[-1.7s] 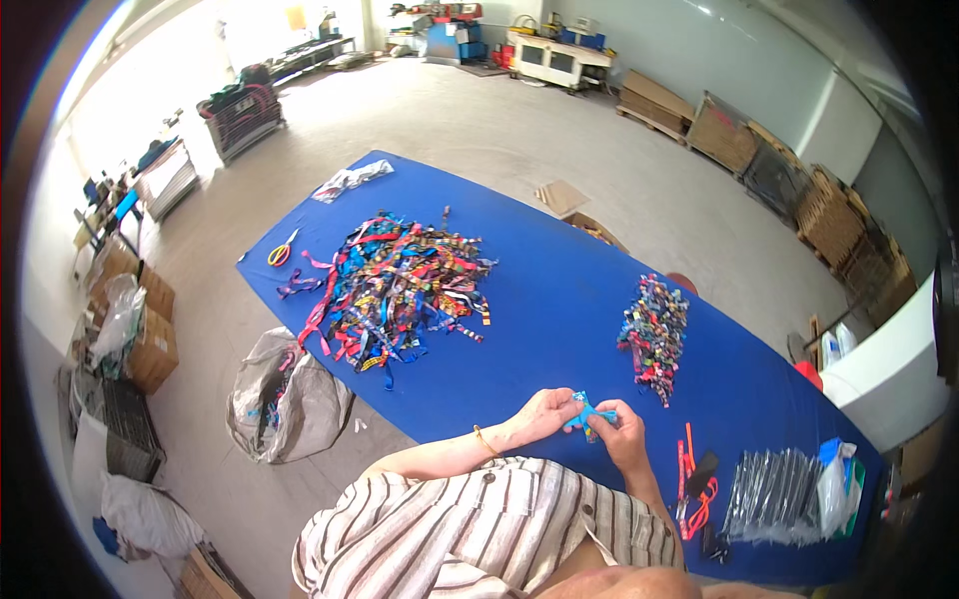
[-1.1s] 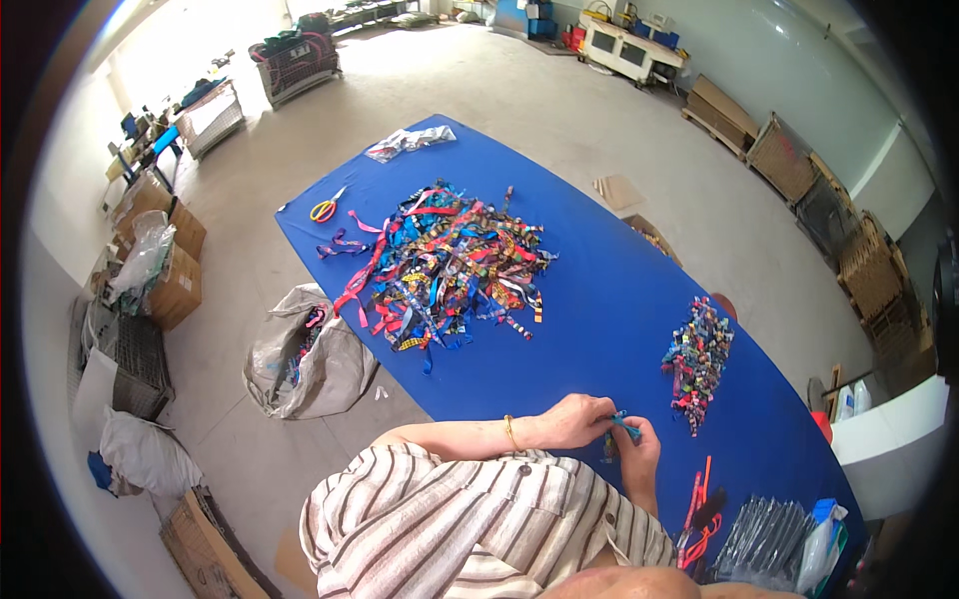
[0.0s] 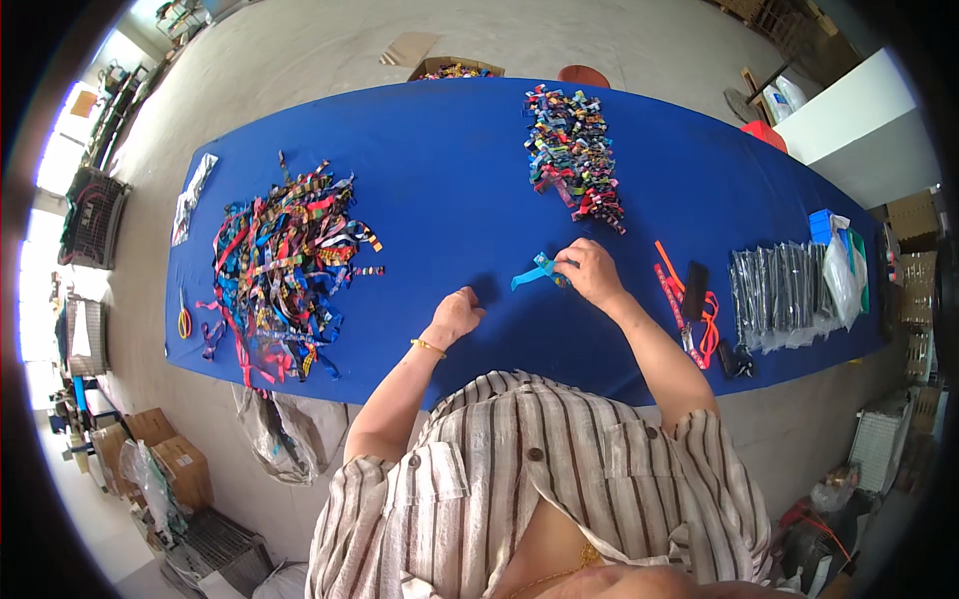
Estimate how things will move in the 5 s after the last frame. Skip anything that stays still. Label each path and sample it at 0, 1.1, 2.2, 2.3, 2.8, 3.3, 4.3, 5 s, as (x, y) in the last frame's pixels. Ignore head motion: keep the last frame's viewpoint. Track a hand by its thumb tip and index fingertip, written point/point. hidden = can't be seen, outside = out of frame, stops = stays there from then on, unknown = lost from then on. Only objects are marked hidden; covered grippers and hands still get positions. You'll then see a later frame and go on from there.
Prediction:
light blue ribbon bow: (542, 268) (553, 189) stops
dark blue patterned ribbon: hidden hidden hidden hidden hidden hidden (326, 275) (323, 296)
left hand: (480, 310)/(471, 300) (475, 321)/(456, 302) (475, 322)/(456, 302) (475, 321)/(456, 302) (476, 315)/(456, 297) (469, 324)/(459, 312) (335, 268)/(328, 283) (341, 308)/(333, 307)
right hand: (556, 267)/(560, 263) (561, 194)/(562, 190) (557, 190)/(560, 184) (558, 192)/(561, 183) (541, 338)/(539, 311) (546, 347)/(546, 302) (547, 350)/(558, 307) (544, 342)/(542, 303)

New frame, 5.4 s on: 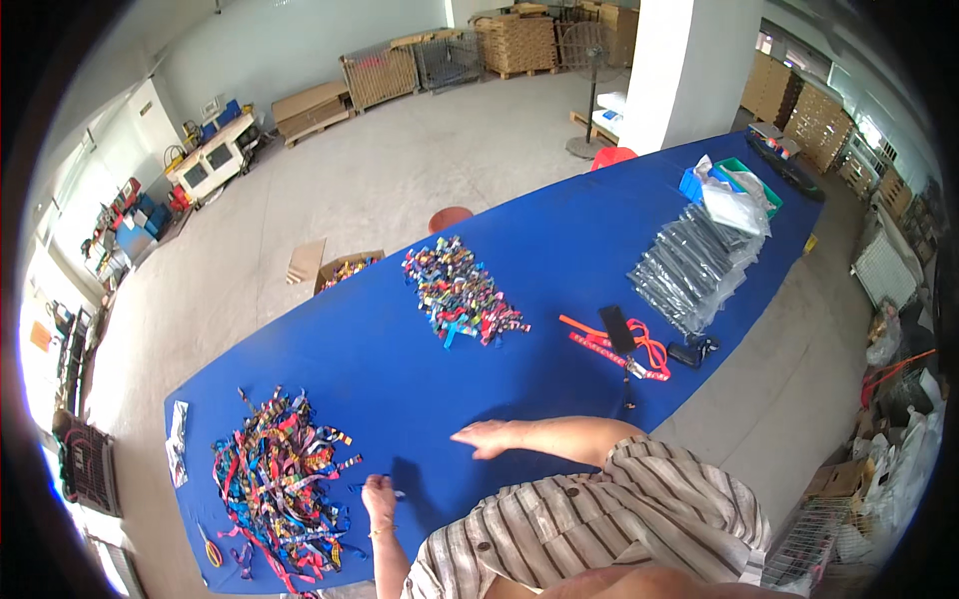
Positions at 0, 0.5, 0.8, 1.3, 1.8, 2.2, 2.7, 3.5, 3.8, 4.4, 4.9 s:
dark blue patterned ribbon: (384, 488) (460, 455) (460, 442) (461, 438) (458, 464) (446, 453) (449, 429) (431, 423) (437, 425) (435, 434) (442, 440)
left hand: (385, 476)/(383, 477) (465, 456)/(465, 458) (447, 459)/(452, 460) (407, 459)/(411, 464) (448, 463)/(452, 461) (413, 450)/(414, 453) (448, 441)/(446, 418) (428, 434)/(430, 430) (439, 435)/(443, 427) (440, 438)/(447, 439) (449, 443)/(450, 453)
right hand: (478, 456)/(453, 436) (471, 456)/(457, 445) (474, 431)/(473, 429) (514, 418)/(513, 415) (470, 475)/(453, 465) (480, 464)/(481, 471) (453, 429)/(452, 444) (437, 423)/(415, 418) (445, 427)/(423, 421) (449, 443)/(427, 431) (437, 431)/(437, 431)

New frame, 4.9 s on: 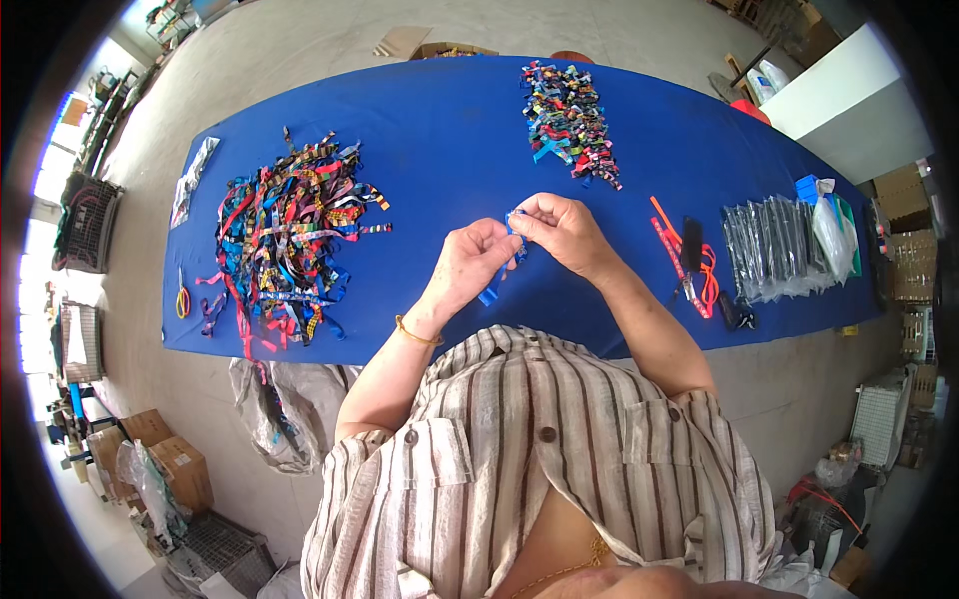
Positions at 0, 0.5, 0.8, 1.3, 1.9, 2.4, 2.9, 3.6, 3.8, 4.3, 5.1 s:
dark blue patterned ribbon: (512, 234) (494, 223) (490, 229) (500, 238) (510, 225) (501, 227) (509, 226) (550, 237) (563, 236) (587, 231) (588, 231)
left hand: (520, 240)/(513, 251) (488, 217)/(491, 227) (473, 211)/(480, 212) (489, 220)/(494, 220) (498, 225)/(504, 227) (497, 225)/(502, 231) (498, 214)/(503, 219) (537, 222)/(544, 215) (561, 232)/(566, 227) (583, 230)/(587, 236) (581, 220)/(588, 220)
right hand: (515, 220)/(511, 222) (513, 244)/(507, 243) (514, 263)/(512, 256) (533, 237)/(524, 228) (534, 216)/(525, 218) (508, 225)/(498, 234) (529, 222)/(518, 228) (574, 229)/(564, 237) (578, 240)/(571, 252) (599, 236)/(586, 248) (604, 228)/(590, 241)

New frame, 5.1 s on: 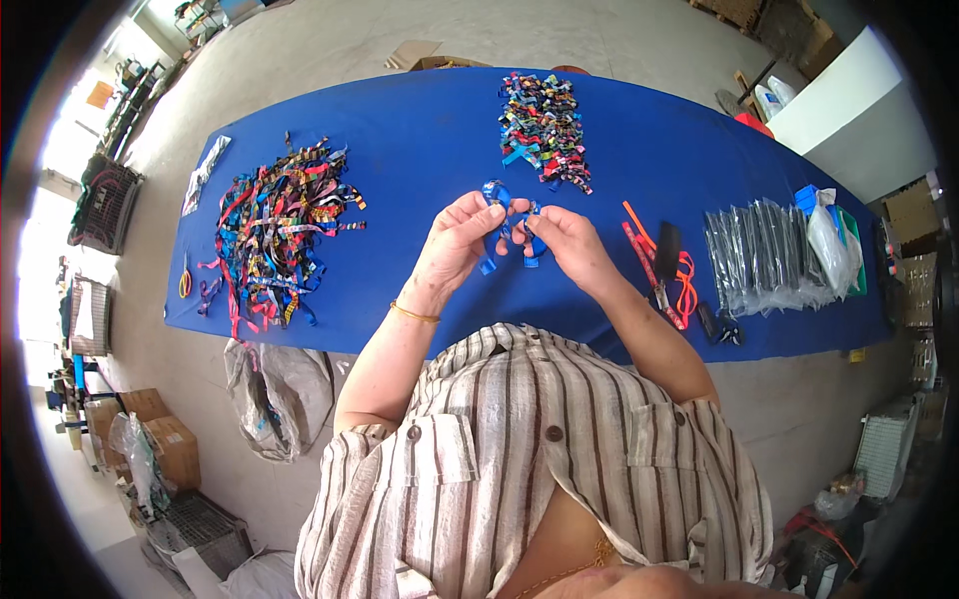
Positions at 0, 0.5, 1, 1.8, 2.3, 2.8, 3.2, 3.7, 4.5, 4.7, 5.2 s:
dark blue patterned ribbon: (511, 219) (454, 209) (430, 197) (422, 226) (421, 227) (446, 233) (451, 219) (443, 217) (439, 242) stops
left hand: (496, 206)/(505, 206) (433, 196)/(445, 203) (415, 188)/(417, 189) (422, 230)/(425, 224) (414, 211)/(416, 210) (447, 231)/(443, 226) (455, 214)/(445, 217) (449, 216)/(433, 214) (437, 250)/(419, 242) (436, 248)/(419, 242) (424, 253)/(417, 248)
right hand: (532, 217)/(520, 231) (474, 209)/(468, 228) (443, 202)/(443, 216) (430, 227)/(441, 243) (436, 235)/(438, 248) (449, 213)/(451, 227) (455, 213)/(458, 204) (458, 234)/(458, 222) (444, 256)/(438, 228) (440, 260)/(440, 230) (441, 242)/(438, 235)

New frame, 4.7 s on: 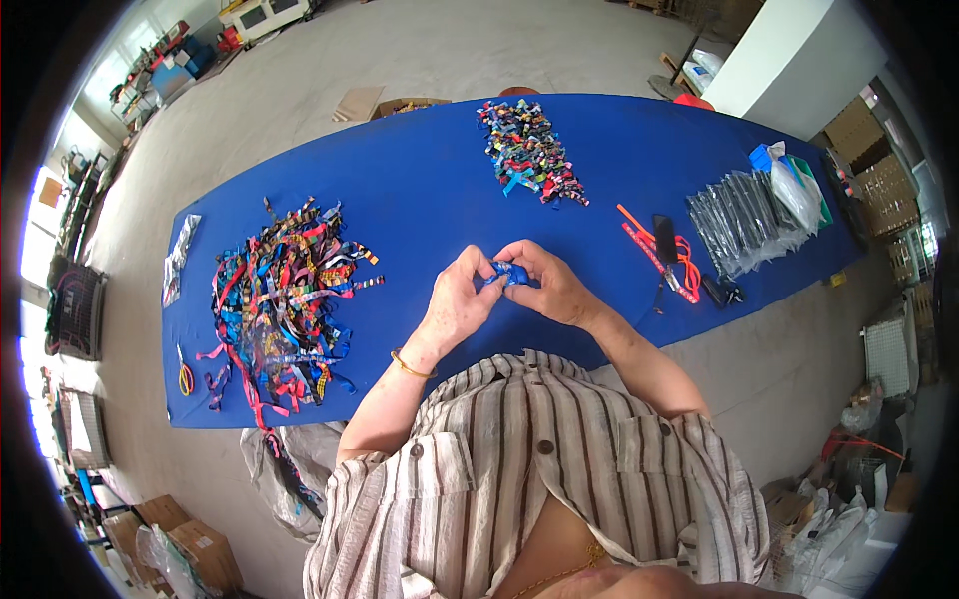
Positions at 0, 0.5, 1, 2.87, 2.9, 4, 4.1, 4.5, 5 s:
dark blue patterned ribbon: (508, 274) (510, 279) (521, 283) (532, 236) (531, 237) (512, 252) (516, 254) (532, 266) (544, 272)
left hand: (501, 281)/(484, 278) (493, 288)/(493, 284) (500, 296)/(505, 289) (514, 238)/(518, 226) (515, 238)/(521, 227) (501, 243)/(497, 244) (503, 242)/(499, 246) (526, 255)/(518, 256) (538, 269)/(537, 260)
right hand: (510, 291)/(502, 263) (509, 274)/(499, 268) (514, 265)/(510, 276) (555, 221)/(549, 224) (554, 220)/(547, 225) (529, 262)/(528, 266) (535, 259)/(534, 259) (545, 245)/(538, 233) (529, 247)/(532, 246)

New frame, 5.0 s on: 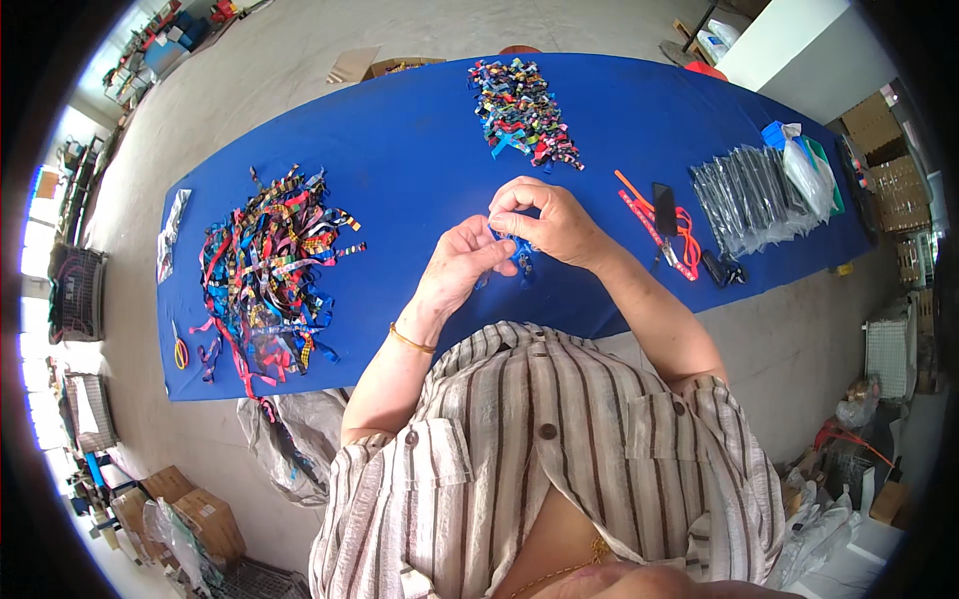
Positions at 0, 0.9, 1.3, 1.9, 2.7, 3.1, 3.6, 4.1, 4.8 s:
dark blue patterned ribbon: (515, 247) (500, 237) (496, 239) (499, 247) (507, 241) (507, 233) (502, 224) (497, 230) (494, 241)
left hand: (510, 244)/(511, 233) (493, 237)/(484, 237) (490, 239)/(478, 237) (474, 227)/(486, 230) (485, 242)/(484, 236) (488, 232)/(490, 232) (471, 214)/(481, 219) (470, 219)/(488, 214) (460, 216)/(479, 233)
right hand: (498, 220)/(502, 220) (523, 225)/(522, 218) (519, 232)/(509, 207) (520, 230)/(503, 212) (522, 228)/(513, 226) (525, 223)/(516, 211) (532, 198)/(511, 201) (528, 206)/(497, 218) (535, 221)/(495, 219)

